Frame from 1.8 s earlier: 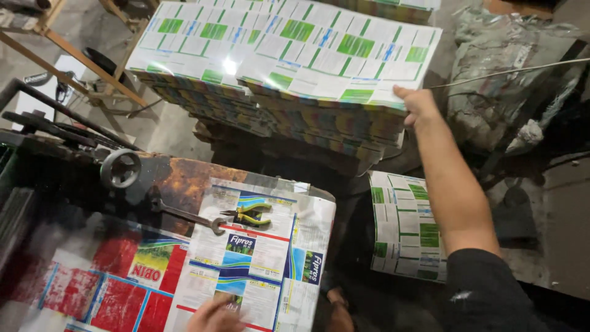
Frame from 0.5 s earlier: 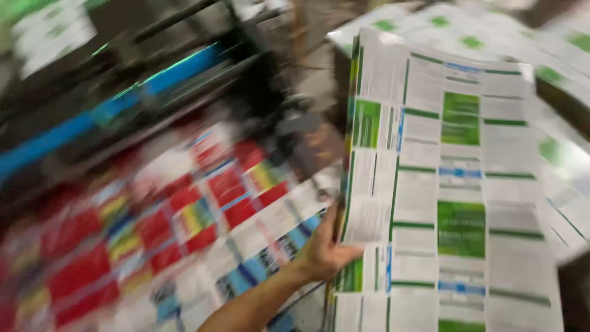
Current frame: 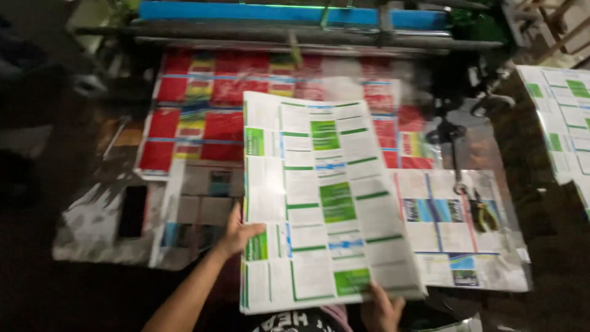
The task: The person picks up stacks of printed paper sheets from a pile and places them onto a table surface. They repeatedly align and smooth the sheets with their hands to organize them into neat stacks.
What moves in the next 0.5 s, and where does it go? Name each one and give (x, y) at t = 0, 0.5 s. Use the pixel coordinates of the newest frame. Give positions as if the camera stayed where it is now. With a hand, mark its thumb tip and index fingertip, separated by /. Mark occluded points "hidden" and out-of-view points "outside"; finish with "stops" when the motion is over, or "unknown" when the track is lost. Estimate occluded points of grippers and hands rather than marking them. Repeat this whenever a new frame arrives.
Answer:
stack of green-and-white printed sheets: (324, 198) (266, 192)
left hand: (264, 229)/(257, 210) (218, 216)/(211, 200)
right hand: (365, 297)/(374, 289) (298, 262)/(304, 257)

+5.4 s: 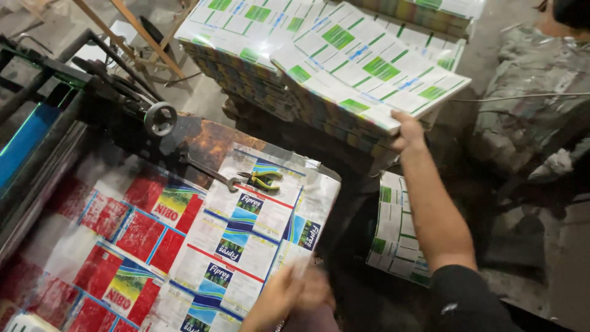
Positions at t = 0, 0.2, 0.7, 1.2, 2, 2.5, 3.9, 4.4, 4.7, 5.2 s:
stack of green-and-white printed sheets: (369, 66) (373, 87) (377, 127) outside outside outside outside stops
green-and-white printed sheet: hidden hidden hidden hidden hidden hidden hidden (140, 265) (121, 271) (102, 279)
left hand: (321, 259)/(324, 273) (334, 158)/(331, 162) (359, 137)/(331, 112) (206, 307)/(174, 286) outside outside outside outside outside outside
right hand: (391, 111)/(390, 107) (390, 129)/(385, 136) (411, 180)/(408, 172) unknown

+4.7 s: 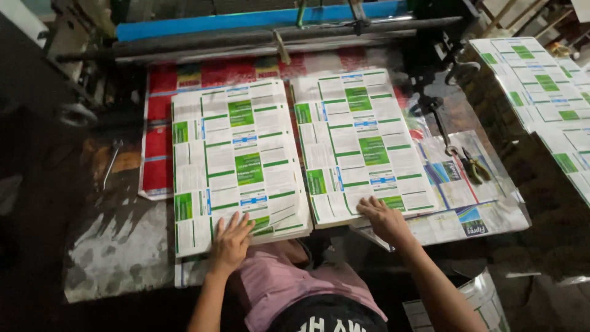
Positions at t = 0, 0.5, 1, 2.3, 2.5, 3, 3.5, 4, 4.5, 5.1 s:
green-and-white printed sheet: (361, 145) (361, 138) (354, 103) (314, 4) (314, 4) (314, 4) hidden hidden hidden hidden
green-and-white printed sheet: hidden hidden (241, 163) (238, 116) (237, 109) (237, 82) (237, 82) hidden hidden hidden
left hand: (248, 237)/(255, 222) (247, 236)/(252, 228) (246, 237)/(252, 227) (239, 174)/(247, 166) (244, 166)/(249, 156) (263, 238)/(257, 213) (256, 242)/(253, 225) (256, 241)/(253, 224) (255, 243)/(253, 225) (244, 239)/(249, 234)
right hand: (370, 214)/(359, 208) (371, 210)/(357, 201) (364, 168)/(350, 162) (361, 210)/(361, 198) (356, 234)/(358, 210) (358, 236)/(355, 220) (363, 225)/(362, 223) (363, 217)/(368, 218) (362, 221)/(361, 221) (363, 219)/(363, 215)

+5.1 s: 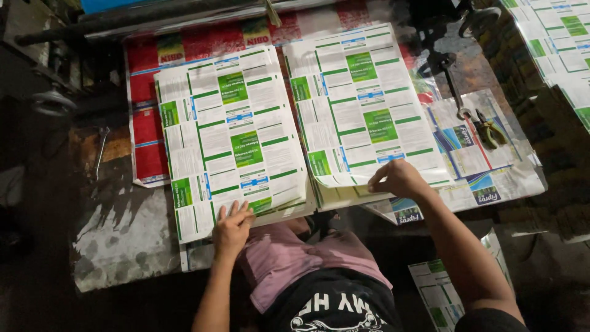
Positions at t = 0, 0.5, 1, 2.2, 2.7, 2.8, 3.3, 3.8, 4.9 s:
green-and-white printed sheet: (364, 111) (373, 119) (351, 81) outside outside outside hidden hidden hidden
green-and-white printed sheet: hidden hidden (233, 144) (220, 106) (224, 76) (220, 64) (215, 36) (215, 36) hidden
green-and-white printed sheet: hidden hidden hidden hidden hidden (370, 123) (372, 104) (356, 80) (330, 17)
green-and-white printed sheet: hidden hidden hidden hidden hidden hidden hidden (234, 136) (210, 118)
left hand: (249, 217)/(254, 211) (247, 225)/(254, 211) (247, 223)/(254, 210) (230, 179)/(236, 170) (238, 136)/(236, 122) (244, 138)/(239, 123) (262, 221)/(261, 196) (266, 215)/(258, 192) (239, 177)/(238, 166)
right hand: (369, 188)/(370, 184) (383, 182)/(367, 177) (364, 151)/(348, 149) (351, 164)/(350, 151) (360, 218)/(360, 186) (368, 213)/(360, 187) (391, 164)/(382, 157) (365, 150)/(349, 143) (363, 135)/(356, 120)

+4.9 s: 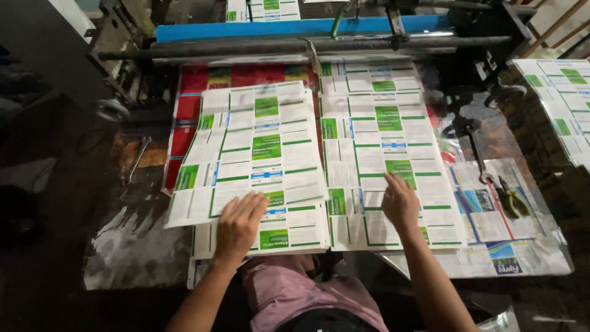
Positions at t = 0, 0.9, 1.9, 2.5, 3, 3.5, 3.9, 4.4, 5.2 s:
green-and-white printed sheet: (251, 152) (266, 105) (271, 17) hidden hidden hidden hidden hidden hidden
green-and-white printed sheet: hidden (396, 177) (405, 164) (385, 130) (375, 93) (365, 81) (365, 81) hidden hidden
green-and-white printed sheet: hidden hidden hidden hidden (264, 169) (254, 159) (258, 137) (262, 101) hidden
left hand: (266, 209)/(267, 199) (282, 175)/(285, 162) (279, 244)/(281, 230) (278, 252)/(280, 234) (274, 244)/(277, 228) (266, 222)/(274, 211) (264, 197)/(275, 189) (279, 173)/(277, 156) (275, 245)/(276, 227)
right hand: (388, 188)/(383, 172) (381, 262)/(379, 241) (403, 229)/(393, 220) (383, 193)/(370, 185) (377, 168)/(370, 147) (380, 194)/(374, 178) (373, 242)/(371, 222) (378, 258)/(375, 230) (404, 228)/(394, 227)

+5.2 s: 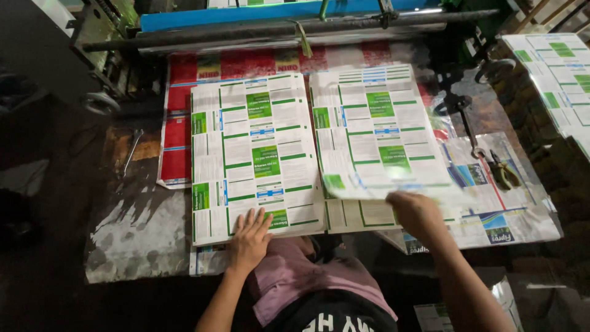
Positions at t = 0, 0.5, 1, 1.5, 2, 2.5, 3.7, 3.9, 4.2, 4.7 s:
green-and-white printed sheet: (383, 143) (375, 131) (373, 89) (358, 63) (358, 63) hidden hidden hidden hidden hidden
green-and-white printed sheet: hidden hidden (260, 155) (253, 154) (253, 123) (248, 103) hidden hidden hidden hidden
green-and-white printed sheet: hidden hidden hidden hidden hidden (384, 154) (384, 140) (383, 133) (392, 142) (373, 105)
left hand: (272, 233)/(272, 215) (272, 236)/(271, 220) (266, 230)/(270, 222) (249, 225)/(258, 223) (261, 188)/(267, 181) (253, 155)/(259, 146) (279, 230)/(277, 220) (277, 230)/(276, 224) (270, 228)/(272, 221) (260, 225)/(266, 219)
right hand: (400, 207)/(390, 206) (384, 205)/(366, 196) (373, 150)/(361, 143) (366, 145)/(361, 131) (376, 209)/(374, 196) (379, 228)/(377, 214) (386, 215)/(386, 212) (396, 192)/(395, 192) (398, 208)/(379, 202) (379, 170)/(364, 165)

